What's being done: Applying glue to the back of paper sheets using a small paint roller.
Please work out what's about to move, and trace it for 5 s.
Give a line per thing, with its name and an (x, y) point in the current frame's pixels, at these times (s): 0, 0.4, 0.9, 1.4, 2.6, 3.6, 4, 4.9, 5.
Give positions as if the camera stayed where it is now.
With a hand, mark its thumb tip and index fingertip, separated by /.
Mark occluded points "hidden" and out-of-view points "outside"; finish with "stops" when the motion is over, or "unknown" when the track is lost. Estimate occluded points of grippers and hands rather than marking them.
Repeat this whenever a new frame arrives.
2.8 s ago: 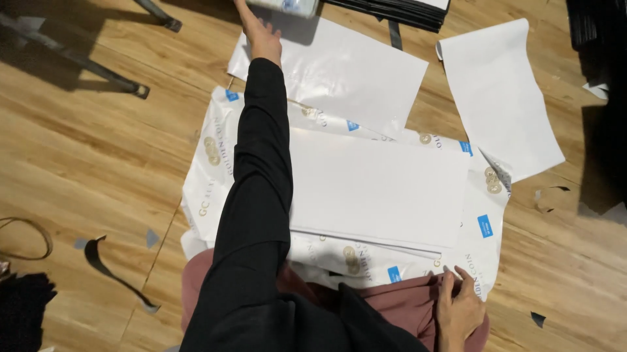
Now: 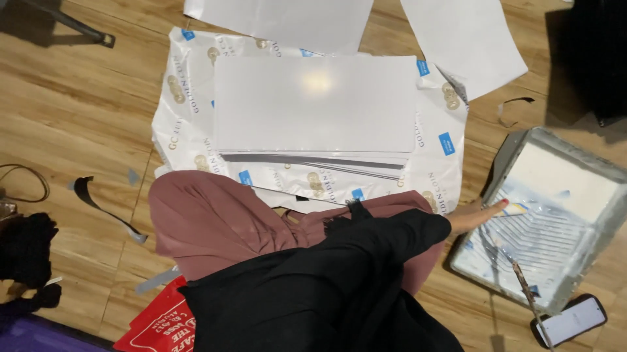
small paint roller with blue handle: (524, 284) (524, 284) (463, 283) (498, 301) (330, 191) (270, 144) (256, 147) (296, 191) (293, 185)
left hand: (513, 201)/(484, 202) (483, 225)/(491, 204) (354, 188)/(364, 177) (260, 151)/(258, 132) (228, 132)/(211, 104) (217, 149)/(208, 115) (199, 133)/(208, 125) (222, 146)/(211, 126) (221, 150)/(212, 125)
right hand: (521, 309)/(544, 314) (494, 290)/(504, 294) (466, 286)/(465, 287) (506, 313)/(516, 296) (385, 207)/(374, 178) (321, 144)/(294, 134) (311, 146)/(285, 138) (345, 196)/(332, 180) (340, 190)/(327, 172)

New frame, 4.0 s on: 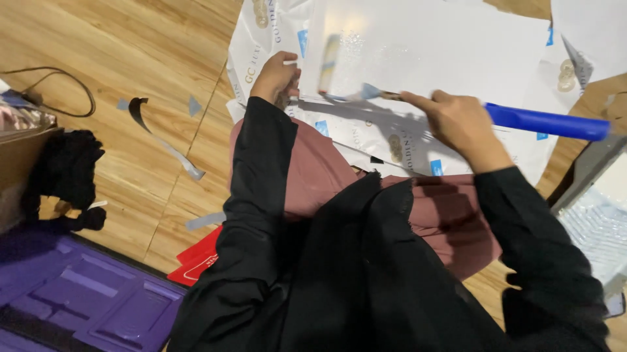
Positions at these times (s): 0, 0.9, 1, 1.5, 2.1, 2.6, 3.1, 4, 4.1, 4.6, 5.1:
small paint roller with blue handle: (411, 99) (482, 161) (478, 153) (484, 143) (467, 102) (548, 201) (521, 131) (583, 176) (566, 159) (555, 131) outside
white paper sheet: (421, 57) (421, 57) (421, 57) (421, 57) (421, 57) (421, 57) (419, 48) (407, 44) stops
left hand: (290, 67)/(296, 58) (306, 87)/(294, 60) (305, 91)/(296, 59) (303, 93)/(296, 71) (302, 93)/(292, 71) (304, 96)/(295, 67) (305, 96)/(292, 54) (445, 113)/(450, 80) (438, 114)/(443, 79) (438, 115)/(436, 93) outside
right hand: (432, 106)/(404, 92) (469, 168)/(456, 149) (465, 161)/(453, 139) (478, 152)/(461, 131) (454, 106)/(442, 88) (530, 207)/(526, 185) (505, 140)/(501, 120) (551, 184)/(552, 158) (534, 166)/(534, 137) (530, 136)/(529, 115) (601, 202)/(616, 185)

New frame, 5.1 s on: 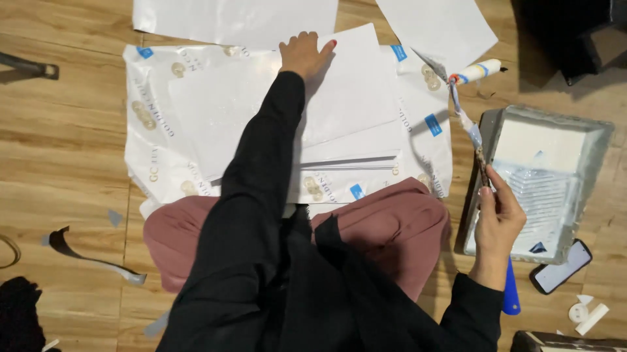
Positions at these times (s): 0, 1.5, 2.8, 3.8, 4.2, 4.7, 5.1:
small paint roller with blue handle: (484, 171) (431, 136) (254, 96) (285, 122) (285, 126) (279, 160) (278, 167)
white paper sheet: (294, 96) (297, 109) (303, 101) stops
left hand: (332, 41)/(316, 41) (330, 168)/(337, 152) (330, 173)/(342, 151) (343, 179)/(348, 150) (249, 191)/(213, 163) (210, 170)/(202, 153) (207, 174)/(181, 157)
right hand: (486, 189)/(490, 170) (433, 145)/(426, 131) (256, 100)/(241, 93) (295, 129)/(278, 117) (299, 131)/(277, 119) (286, 167)/(266, 152) (295, 177)/(270, 164)

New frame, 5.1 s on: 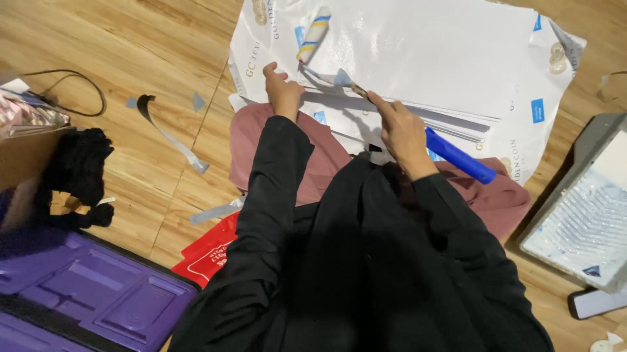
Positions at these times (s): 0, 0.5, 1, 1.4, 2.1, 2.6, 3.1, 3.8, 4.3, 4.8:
small paint roller with blue handle: (377, 100) (392, 118) (438, 150) (462, 146) (532, 194) (543, 137) (569, 184) (590, 104) (575, 102) (474, 160)
left hand: (294, 91)/(275, 66) (279, 80)/(271, 65) (302, 79)/(281, 64) (294, 79)/(271, 63) (299, 77)/(273, 60) (298, 78)/(274, 61) (296, 75)/(271, 57) stops
right hand: (388, 116)/(372, 93) (405, 131)/(385, 110) (447, 169)/(431, 143) (455, 169)/(446, 138) (521, 207)/(514, 185) (528, 160)/(529, 131) (548, 196)/(544, 174) (574, 122)/(564, 96) (568, 123)/(561, 99) (485, 186)/(460, 154)

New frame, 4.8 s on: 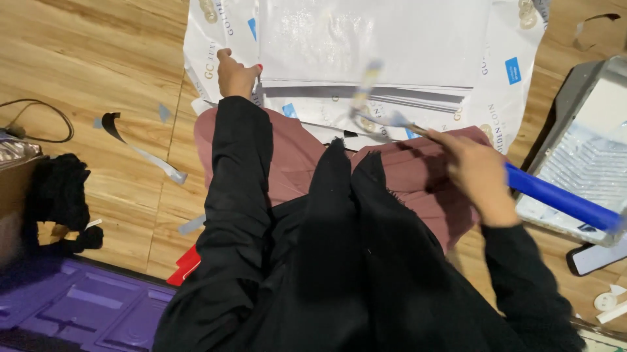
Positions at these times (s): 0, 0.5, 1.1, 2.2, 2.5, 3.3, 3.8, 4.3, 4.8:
small paint roller with blue handle: (436, 138) (447, 132) (557, 197) (553, 187) stops
white paper sheet: (370, 34) (370, 31) (369, 32) (377, 33) (378, 31) hidden hidden outside outside
left hand: (259, 68)/(227, 52) (258, 71)/(230, 55) (254, 13)/outside (280, 4)/outside (280, 3)/outside outside (261, 15)/outside (265, 7)/outside (263, 10)/outside
right hand: (458, 160)/(430, 130) (459, 157)/(441, 124) (552, 209)/(565, 202) outside outside unknown

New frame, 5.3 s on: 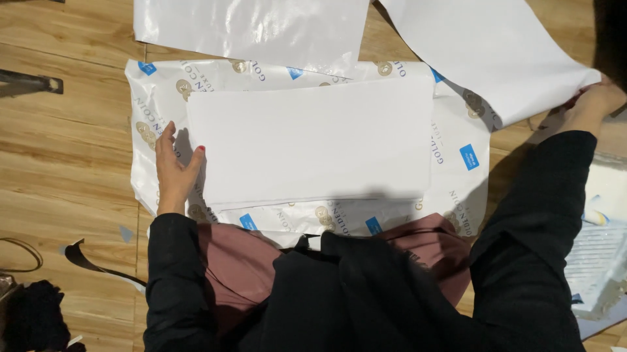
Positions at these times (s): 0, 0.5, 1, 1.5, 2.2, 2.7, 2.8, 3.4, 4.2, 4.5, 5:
small paint roller with blue handle: (594, 217) (594, 217) (525, 263) (517, 331) (518, 274) (299, 183) (342, 188) (297, 182) (293, 162) (291, 146) (478, 219)
white paper sheet: (480, 51) (500, 81) stops
left hand: (199, 148)/(170, 124) (191, 159)/(163, 135) (224, 185)/(174, 160) (224, 184)/(181, 156) (201, 177)/(198, 169) (195, 188)/(200, 180) (194, 189)/(196, 183) (150, 183)/(154, 169) (211, 180)/(207, 174) (212, 177)/(208, 172) (200, 186)/(201, 181)
right hand: (596, 79)/(593, 78) (580, 231)/(622, 235) (511, 296)/(530, 298) outside/(518, 350) (526, 344)/(518, 314) (327, 216)/(288, 205) (373, 228)/(323, 208) (329, 210)/(283, 206) (315, 205)/(283, 188) (315, 191)/(281, 172) (492, 263)/(459, 232)

